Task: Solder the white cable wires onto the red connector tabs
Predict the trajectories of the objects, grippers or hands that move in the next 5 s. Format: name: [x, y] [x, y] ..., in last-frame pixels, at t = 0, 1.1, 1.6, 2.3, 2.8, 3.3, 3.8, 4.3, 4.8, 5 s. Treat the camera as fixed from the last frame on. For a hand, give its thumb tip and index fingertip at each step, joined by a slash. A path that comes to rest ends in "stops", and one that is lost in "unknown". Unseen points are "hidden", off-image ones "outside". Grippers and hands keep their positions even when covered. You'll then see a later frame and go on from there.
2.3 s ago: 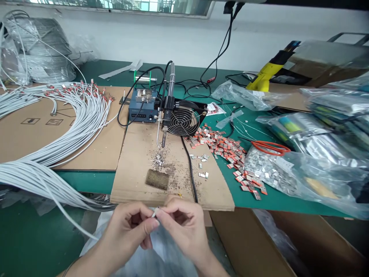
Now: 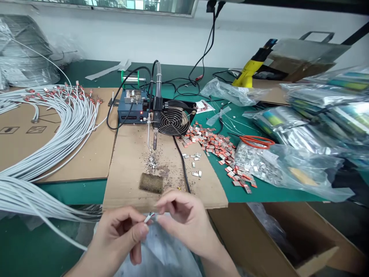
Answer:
white cable: [66, 238] [74, 235] [87, 226] [100, 217] [117, 190] [117, 188] [118, 186] [119, 182] stops
red connector tab: hidden hidden [245, 180] [208, 168] [158, 155] stops
left hand: [153, 223]/[147, 233] [161, 217]/[149, 230] unknown
right hand: [154, 212]/[154, 210] [153, 215]/[161, 221] [244, 178]/[246, 180] [206, 170]/[206, 169] [154, 155]/[156, 157] [155, 154]/[156, 156] [156, 154]/[156, 154] stops

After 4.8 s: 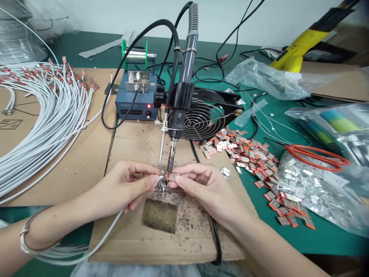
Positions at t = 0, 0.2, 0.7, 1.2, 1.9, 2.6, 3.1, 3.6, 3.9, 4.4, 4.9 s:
right hand: [173, 178]/[170, 173] [171, 178]/[169, 173] [172, 178]/[170, 173] [171, 177]/[169, 171] [170, 179]/[169, 174] [172, 178]/[169, 174] [171, 177]/[169, 174] [172, 178]/[169, 174] [168, 181]/[166, 174] [165, 179]/[164, 175] [171, 179]/[170, 173]

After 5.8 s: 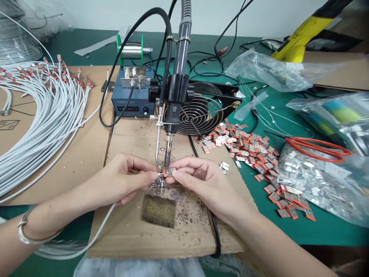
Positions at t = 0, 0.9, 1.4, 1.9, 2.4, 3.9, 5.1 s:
red connector tab: [170, 172] [168, 172] [168, 172] [169, 174] [170, 174] [170, 175] [170, 181]
left hand: [160, 174]/[160, 184] [159, 174]/[159, 183] [159, 174]/[159, 184] [161, 175]/[158, 188] [160, 175]/[159, 188] [158, 179]/[153, 190] [162, 181]/[153, 194]
right hand: [169, 173]/[166, 169] [168, 173]/[166, 169] [168, 174]/[166, 170] [169, 174]/[166, 170] [170, 173]/[166, 171] [170, 175]/[169, 173] [169, 185]/[167, 181]

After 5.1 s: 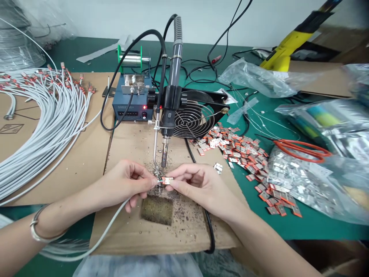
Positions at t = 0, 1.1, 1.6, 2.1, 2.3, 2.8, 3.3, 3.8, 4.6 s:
left hand: [160, 182]/[152, 193] [37, 180]/[34, 165] unknown
right hand: [166, 184]/[165, 181] [292, 236]/[235, 238] [282, 222]/[246, 222] [260, 212]/[246, 196] [264, 223]/[252, 204] outside outside outside outside

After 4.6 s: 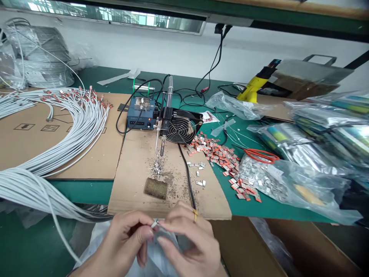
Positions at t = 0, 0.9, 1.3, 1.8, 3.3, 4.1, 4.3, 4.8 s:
white cable: [63, 240] [79, 229] [74, 233] [73, 234] [135, 194] [128, 193] [129, 190] [130, 189]
red connector tab: hidden hidden hidden hidden [189, 149] [165, 161] stops
left hand: [154, 223]/[154, 238] [169, 242]/[159, 263] [164, 229]/[161, 242] [165, 223]/[159, 239] [140, 193]/[137, 194] [159, 163]/[158, 169] [159, 163]/[157, 170] [159, 161]/[160, 167]
right hand: [158, 230]/[157, 227] [167, 246]/[168, 251] [162, 232]/[162, 226] [162, 217]/[168, 231] [191, 153]/[188, 152] [162, 160]/[163, 161] stops

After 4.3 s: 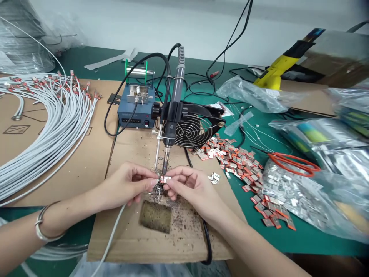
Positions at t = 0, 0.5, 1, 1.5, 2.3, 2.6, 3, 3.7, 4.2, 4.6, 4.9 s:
left hand: [158, 182]/[156, 192] [159, 180]/[160, 186] [160, 181]/[157, 188] [160, 181]/[157, 187] [161, 182]/[157, 188] [160, 181]/[159, 188] [160, 181]/[156, 190] [160, 182]/[157, 189] stops

